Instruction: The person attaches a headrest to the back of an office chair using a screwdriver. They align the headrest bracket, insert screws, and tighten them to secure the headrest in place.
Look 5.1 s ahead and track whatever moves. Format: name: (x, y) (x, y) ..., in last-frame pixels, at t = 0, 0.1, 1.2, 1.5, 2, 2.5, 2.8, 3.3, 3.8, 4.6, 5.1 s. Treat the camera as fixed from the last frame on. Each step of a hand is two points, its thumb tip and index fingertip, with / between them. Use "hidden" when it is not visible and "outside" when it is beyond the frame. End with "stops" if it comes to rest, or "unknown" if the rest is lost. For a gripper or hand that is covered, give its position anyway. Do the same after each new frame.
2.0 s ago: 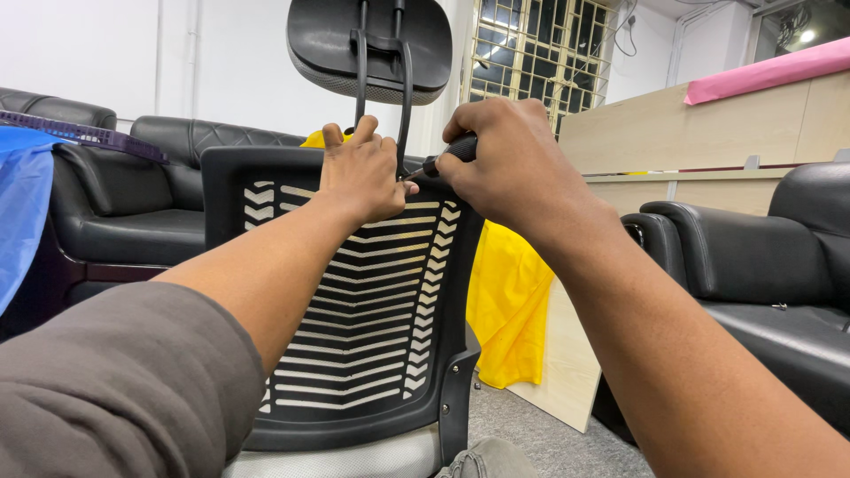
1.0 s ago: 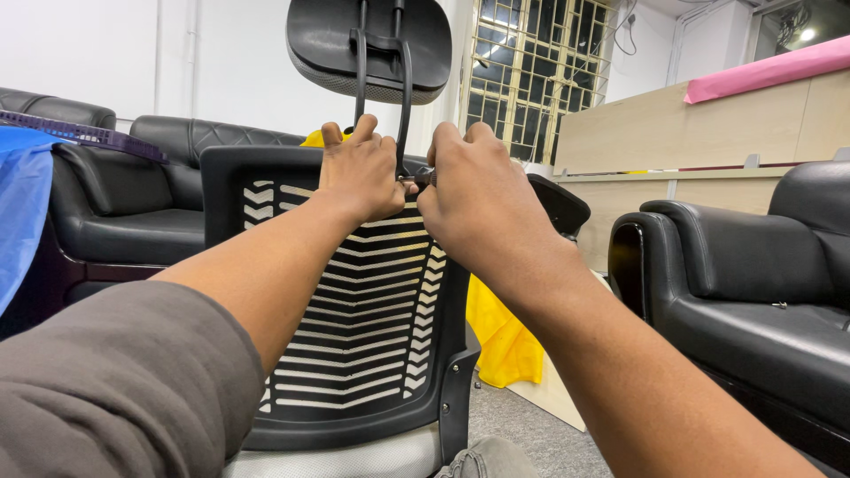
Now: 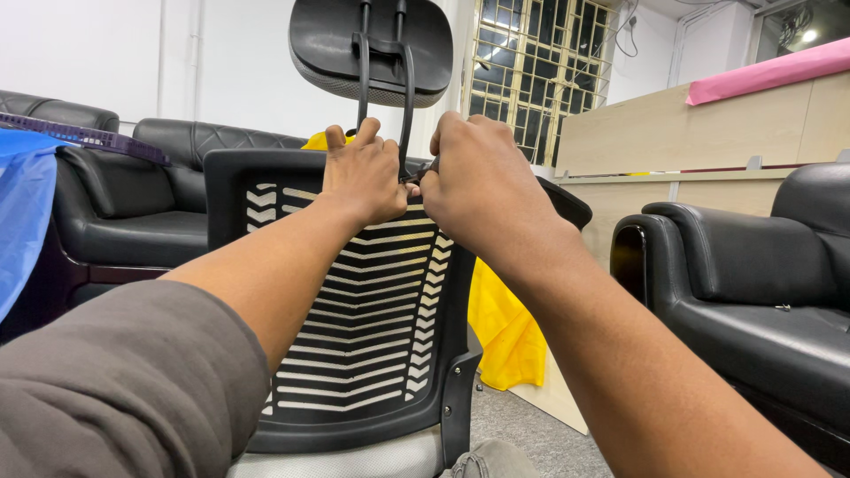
black-handled screwdriver: (426, 171) (427, 169) (415, 180) (442, 174) (417, 186) (422, 187) (425, 187) (430, 188) (436, 188) (445, 185) (428, 185)
left hand: (414, 193)/(380, 168) (414, 193)/(380, 167) (411, 194)/(378, 170) (413, 193)/(380, 170) (405, 192)/(379, 173) (393, 189)/(380, 170) (394, 185)/(379, 171) (409, 190)/(380, 167) stops
right hand: (436, 170)/(444, 152) (439, 167)/(446, 152) (429, 163)/(457, 171) (447, 179)/(464, 154) (428, 197)/(444, 185) (416, 213)/(428, 204) (405, 187)/(424, 192) (435, 201)/(440, 185) (434, 200)/(443, 183) (441, 193)/(452, 181) (424, 198)/(440, 183)

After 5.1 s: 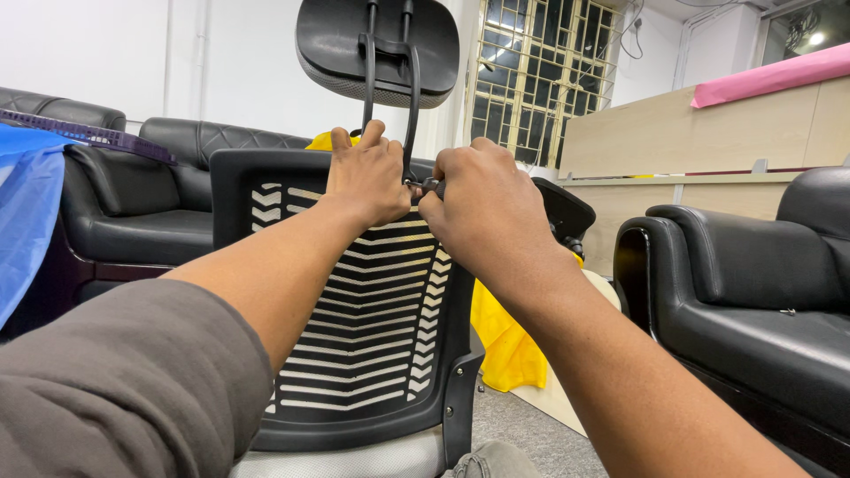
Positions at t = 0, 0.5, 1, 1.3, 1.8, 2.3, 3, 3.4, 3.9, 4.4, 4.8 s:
black-handled screwdriver: (436, 187) (418, 185) (435, 189) (438, 185) (419, 189) (424, 188) (450, 209) (461, 228) (468, 311) (467, 397) (537, 441)
left hand: (420, 192)/(385, 168) (420, 192)/(384, 169) (419, 195)/(386, 168) (420, 197)/(386, 169) (415, 195)/(382, 167) (419, 195)/(384, 164) (407, 204)/(383, 165) (394, 204)/(388, 152) (374, 271)/(369, 249) (364, 391)/(356, 398) (459, 406)/(441, 396)
right hand: (432, 200)/(447, 186) (436, 177)/(466, 172) (433, 204)/(464, 195) (449, 196)/(467, 180) (441, 197)/(465, 185) (449, 194)/(472, 206) (462, 206)/(479, 226) (474, 223)/(480, 243) (486, 305)/(468, 306) (475, 402)/(466, 389) (539, 453)/(536, 441)

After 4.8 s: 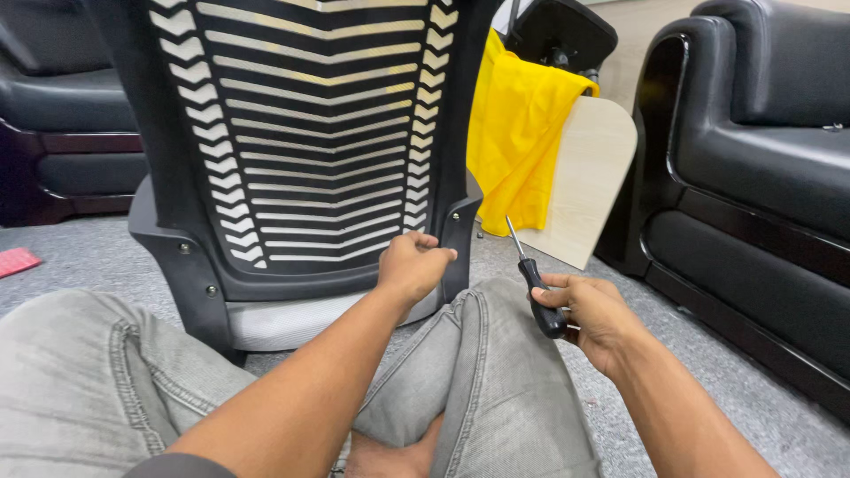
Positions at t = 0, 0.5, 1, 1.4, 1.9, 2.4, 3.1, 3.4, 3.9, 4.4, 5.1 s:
black-handled screwdriver: (535, 283) (611, 341) (622, 397) (620, 402) hidden hidden hidden hidden hidden hidden hidden
left hand: (451, 254)/(433, 247) (547, 268)/(529, 255) (559, 274)/(545, 263) (524, 247)/(514, 238) (398, 185)/(391, 178) (278, 181)/(277, 173) (210, 119)/(214, 109) outside outside outside outside
right hand: (537, 293)/(535, 282) (608, 353)/(613, 341) (614, 410)/(622, 399) (600, 378)/(608, 371) (501, 240)/(499, 239) (380, 184)/(380, 192) (354, 96)/(339, 119) (362, 18)/(344, 46) outside outside outside

